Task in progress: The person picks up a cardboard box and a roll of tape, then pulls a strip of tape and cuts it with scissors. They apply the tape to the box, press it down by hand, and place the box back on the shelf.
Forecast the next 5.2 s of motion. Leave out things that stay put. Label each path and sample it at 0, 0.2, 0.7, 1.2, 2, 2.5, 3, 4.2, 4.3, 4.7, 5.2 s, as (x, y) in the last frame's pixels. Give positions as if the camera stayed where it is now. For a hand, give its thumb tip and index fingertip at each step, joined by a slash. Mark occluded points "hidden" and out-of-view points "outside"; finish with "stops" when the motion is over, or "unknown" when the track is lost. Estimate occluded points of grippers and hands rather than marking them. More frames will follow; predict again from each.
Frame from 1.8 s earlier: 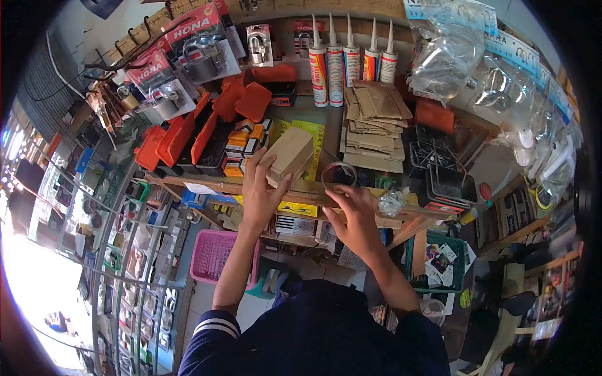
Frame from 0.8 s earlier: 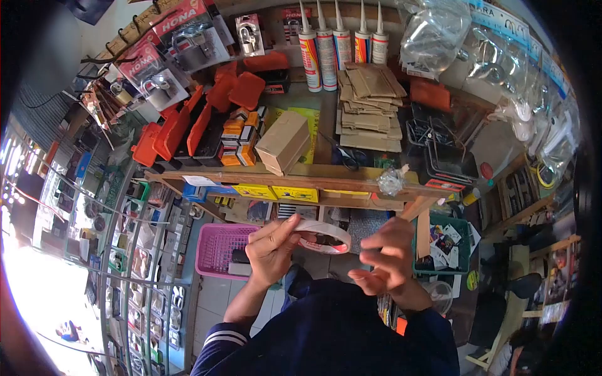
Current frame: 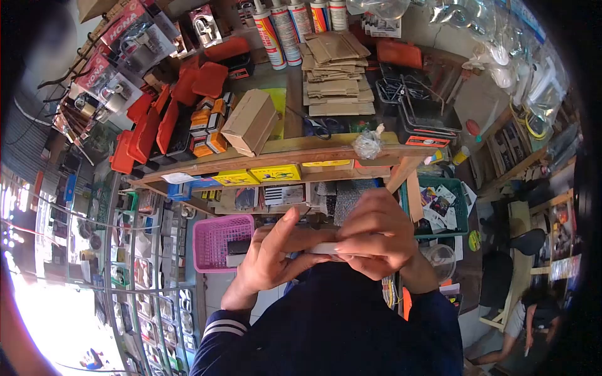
roll of clear tape: (325, 246) (341, 247) (342, 243) (345, 230) (369, 244) (369, 237) (359, 229) (361, 237) (360, 239) (361, 244) (360, 247)
left hand: (324, 259)/(291, 200) (333, 261)/(312, 203) (340, 258)/(338, 210) (342, 250)/(335, 196) (356, 262)/(371, 206) (357, 253)/(346, 218) (336, 233)/(316, 214) (326, 246)/(316, 216) (324, 248)/(313, 217) (327, 254)/(315, 228) (326, 255)/(313, 227)
right hand: (341, 253)/(334, 247) (351, 251)/(353, 245) (356, 246)/(356, 243) (358, 240)/(371, 240) (371, 258)/(388, 262) (369, 253)/(377, 252) (365, 251)/(380, 244) (361, 255)/(385, 256) (362, 258)/(384, 263) (368, 253)/(384, 268) (368, 249)/(379, 264)

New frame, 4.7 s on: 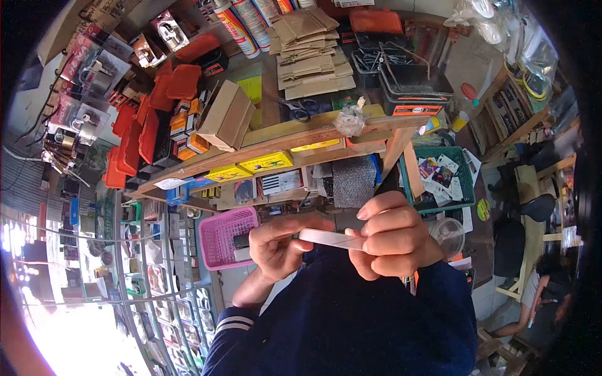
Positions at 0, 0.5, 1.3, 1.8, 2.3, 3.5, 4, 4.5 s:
roll of clear tape: (333, 240) (333, 242) (327, 232) (332, 236) (324, 234) (336, 249) (340, 253) (333, 258)
left hand: (306, 250)/(288, 223) (305, 251)/(287, 222) (302, 241)/(286, 216) (305, 244)/(292, 220) (311, 230)/(300, 203) (331, 231)/(335, 232) (351, 261)/(339, 233) (344, 265)/(333, 238)
right hand: (348, 246)/(366, 263) (349, 241)/(362, 258) (343, 236)/(359, 247) (351, 236)/(361, 250) (337, 233)/(342, 237) (347, 227)/(349, 226) (348, 240)/(347, 233) (341, 243)/(340, 233)

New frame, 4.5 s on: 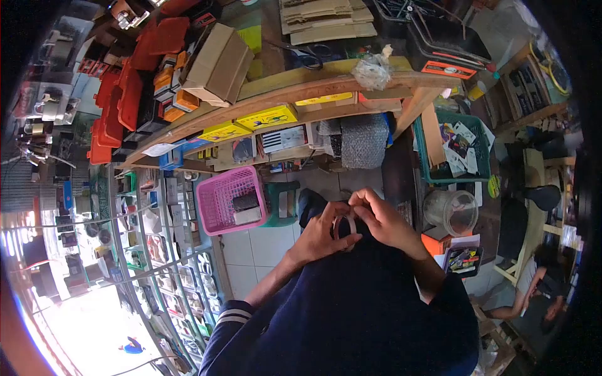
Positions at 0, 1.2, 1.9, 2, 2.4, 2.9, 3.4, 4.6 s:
roll of clear tape: (345, 230) (342, 231) (338, 230) (340, 230) (346, 237) (350, 246) (347, 257) (334, 325)
black-handled scissors: (305, 55) (305, 55) (305, 55) (305, 55) (305, 55) hidden hidden (366, 308)
left hand: (358, 239)/(345, 206) (350, 226)/(346, 210) (344, 217)/(342, 211) (345, 215)/(340, 212) (351, 220)/(348, 217) (354, 229)/(352, 225) (349, 239)/(348, 233) (329, 313)/(331, 308)
right hand: (355, 213)/(354, 201) (353, 214)/(357, 200) (352, 202)/(350, 185) (352, 202)/(350, 185) (352, 196)/(348, 178) (306, 66)/(303, 52) (301, 46)/(300, 46) (372, 335)/(365, 314)

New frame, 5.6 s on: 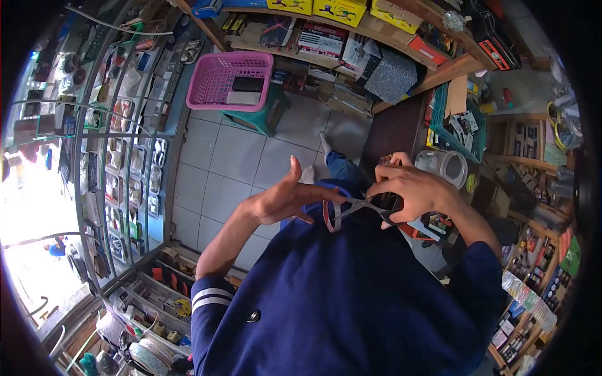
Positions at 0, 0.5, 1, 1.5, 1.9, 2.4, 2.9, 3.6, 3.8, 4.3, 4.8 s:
roll of clear tape: (332, 214) (341, 202) (341, 203) (341, 198) (347, 174) (408, 3) outside outside outside stops
black-handled scissors: (363, 204) (365, 194) (363, 193) (368, 184) (445, 78) outside outside hidden hidden hidden hidden
left hand: (290, 154)/(340, 197) (307, 132)/(353, 186) (310, 130)/(350, 185) (317, 139)/(347, 165) (358, 185)/(355, 135) (441, 12)/outside outside outside outside outside outside
right hand: (389, 229)/(373, 199) (389, 218)/(373, 189) (387, 215)/(373, 186) (388, 204)/(378, 167) (439, 83)/(446, 72) (426, 0)/outside (446, 1)/outside outside outside outside outside

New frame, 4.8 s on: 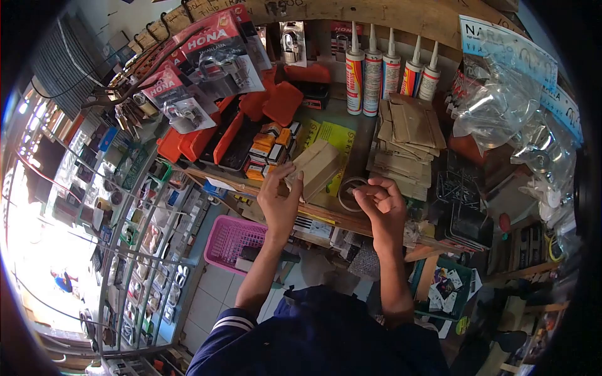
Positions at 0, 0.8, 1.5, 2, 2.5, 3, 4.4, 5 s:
small brown cardboard box: (313, 168) (314, 166) (314, 167) (317, 167) (316, 167) (317, 167) (319, 170) (325, 189)
left hand: (299, 176)/(292, 168) (307, 185)/(290, 164) (298, 178)/(292, 165) (298, 178)/(292, 166) (297, 177)/(292, 167) (298, 177)/(295, 169) (301, 190)/(293, 177) (303, 219)/(294, 204)
right hand: (359, 194)/(368, 181) (357, 193)/(365, 184) (350, 196)/(358, 188) (354, 197)/(361, 189) (355, 201)/(361, 191) (354, 201)/(361, 192) (336, 148)/(344, 137) (359, 173)/(369, 148)

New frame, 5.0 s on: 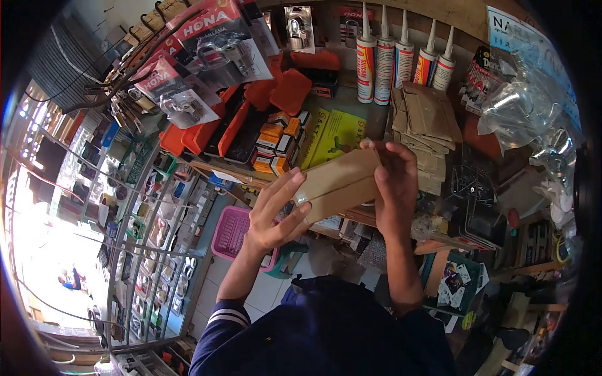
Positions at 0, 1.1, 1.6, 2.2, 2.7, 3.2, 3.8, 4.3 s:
small brown cardboard box: (339, 184) (296, 221) (299, 230) (303, 230) (299, 251) (295, 239) (309, 252) (318, 245)
left hand: (315, 217)/(306, 203) (280, 261)/(259, 240) (261, 254)/(257, 259) (271, 270)/(271, 269) (271, 295)/(263, 298) (270, 281)/(237, 236) (268, 279)/(245, 228) (277, 251)/(265, 194)
right hand: (376, 170)/(386, 142) (395, 209)/(406, 162) (354, 223)/(364, 158) (351, 216)/(373, 138) (348, 245)/(341, 170) (395, 242)/(392, 208) (373, 272)/(366, 268) (368, 258)/(371, 249)

